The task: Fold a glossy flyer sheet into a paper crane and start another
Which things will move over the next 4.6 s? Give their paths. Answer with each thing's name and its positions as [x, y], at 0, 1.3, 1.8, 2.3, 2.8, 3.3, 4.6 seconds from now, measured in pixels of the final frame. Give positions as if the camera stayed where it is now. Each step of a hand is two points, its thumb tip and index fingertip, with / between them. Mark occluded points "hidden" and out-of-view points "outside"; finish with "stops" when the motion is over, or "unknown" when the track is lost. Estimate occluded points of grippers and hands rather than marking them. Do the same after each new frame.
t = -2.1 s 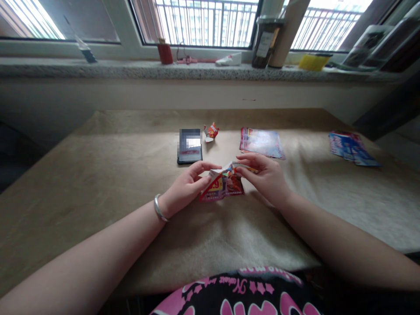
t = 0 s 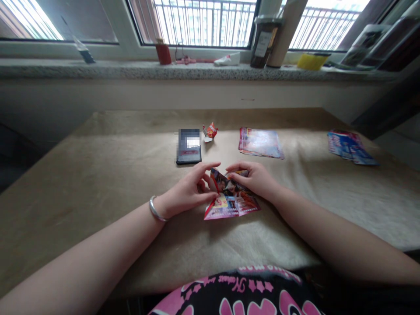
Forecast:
creased glossy flyer sheet: [228, 196] [230, 197] [232, 195] [230, 191] [228, 189] [228, 189] [225, 184]
left hand: [217, 196]/[219, 166] [217, 202]/[225, 193] [217, 202]/[223, 189] [218, 200]/[224, 188] [217, 198]/[224, 186] [217, 196]/[224, 184] [215, 193]/[221, 181]
right hand: [230, 175]/[226, 173] [243, 173]/[240, 175] [239, 174]/[237, 173] [233, 176]/[233, 176] [236, 177]/[233, 179] [248, 199]/[230, 179] [247, 195]/[231, 179]

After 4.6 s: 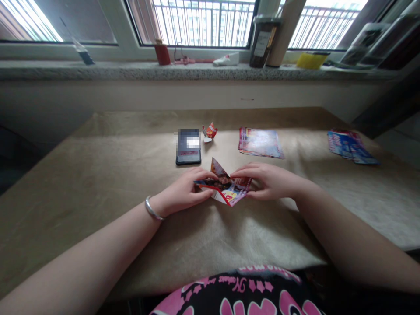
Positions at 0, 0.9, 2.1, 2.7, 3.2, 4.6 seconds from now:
creased glossy flyer sheet: [224, 185] [222, 182] [222, 175] [222, 176] [224, 177] [217, 166]
left hand: [214, 193]/[220, 181] [214, 192]/[223, 178] [214, 191]/[218, 175] [215, 192]/[219, 182] [216, 188]/[216, 185] [211, 176]/[213, 175]
right hand: [247, 195]/[230, 179] [234, 182]/[232, 176] [237, 169]/[239, 164] [238, 168]/[238, 165] [232, 168]/[231, 161] [227, 179]/[227, 165]

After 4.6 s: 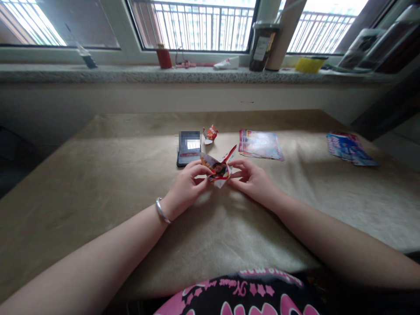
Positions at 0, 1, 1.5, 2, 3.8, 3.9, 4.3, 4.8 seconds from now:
creased glossy flyer sheet: [219, 169] [221, 170] [216, 169] [222, 172] [220, 185] stops
right hand: [228, 182]/[228, 168] [230, 176]/[229, 175] [228, 183]/[223, 167] [233, 182]/[226, 168] [240, 185]/[233, 186] [240, 185]/[234, 187] [243, 179]/[235, 181] [237, 183]/[227, 169]

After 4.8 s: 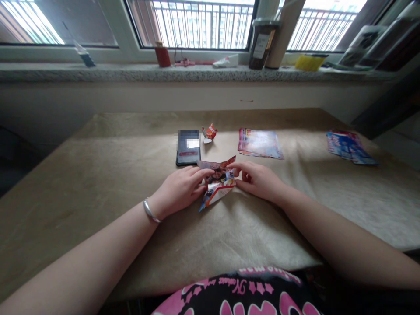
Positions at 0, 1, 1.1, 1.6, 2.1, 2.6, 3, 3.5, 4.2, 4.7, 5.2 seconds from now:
creased glossy flyer sheet: [219, 180] [219, 179] [219, 178] [221, 177] [219, 175] [221, 174] [219, 167] [219, 165] [219, 163] [220, 160] [221, 159]
left hand: [206, 186]/[214, 174] [204, 189]/[217, 181] [206, 189]/[217, 181] [208, 187]/[216, 180] [207, 185]/[216, 180] [206, 185]/[217, 178] [209, 182]/[213, 173] [211, 176]/[216, 167] [206, 172]/[203, 171] [204, 170]/[199, 173] [205, 173]/[201, 171]
right hand: [235, 182]/[226, 168] [234, 182]/[227, 174] [234, 180]/[226, 174] [235, 182]/[229, 177] [232, 179]/[225, 179] [233, 178]/[232, 180] [231, 174]/[234, 175] [231, 171]/[229, 169] [230, 173]/[231, 173] [235, 168]/[238, 171] [236, 169]/[241, 172]

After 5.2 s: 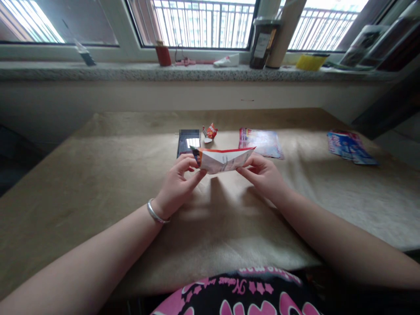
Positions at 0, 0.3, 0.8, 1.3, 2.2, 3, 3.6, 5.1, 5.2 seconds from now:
creased glossy flyer sheet: [222, 159] [227, 181] [223, 179] [223, 180] [224, 181] [222, 187] [216, 194] [216, 177] [216, 177]
left hand: [206, 172]/[203, 171] [210, 193]/[215, 185] [204, 189]/[215, 186] [204, 187]/[216, 181] [211, 187]/[215, 178] [211, 190]/[217, 162] [213, 189]/[215, 160] [197, 170]/[207, 162] [201, 174]/[210, 163]
right hand: [237, 169]/[242, 172] [238, 187]/[245, 187] [241, 178]/[239, 180] [239, 181]/[231, 179] [235, 178]/[232, 172] [232, 179]/[224, 165] [228, 177]/[223, 171] [232, 187]/[227, 173] [231, 188]/[227, 175]

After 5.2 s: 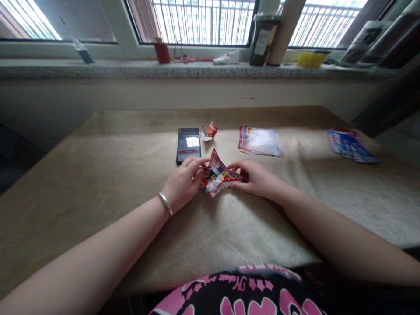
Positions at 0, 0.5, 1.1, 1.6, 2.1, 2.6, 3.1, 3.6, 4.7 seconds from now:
creased glossy flyer sheet: [217, 175] [220, 177] [222, 175] [223, 167] [226, 165] [223, 166] [221, 165] [220, 163] [223, 166]
left hand: [201, 172]/[211, 161] [209, 187]/[210, 158] [215, 183]/[208, 157] [214, 174]/[208, 152] [217, 179]/[213, 155] [221, 180]/[213, 156] [215, 173]/[207, 153] [217, 174]/[215, 153] [219, 177]/[219, 162]
right hand: [232, 186]/[228, 173] [236, 181]/[233, 171] [235, 173]/[232, 163] [234, 168]/[231, 160] [230, 166]/[230, 165] [227, 168]/[228, 167] [231, 179]/[226, 167] [226, 172]/[224, 168] [231, 165]/[228, 164]

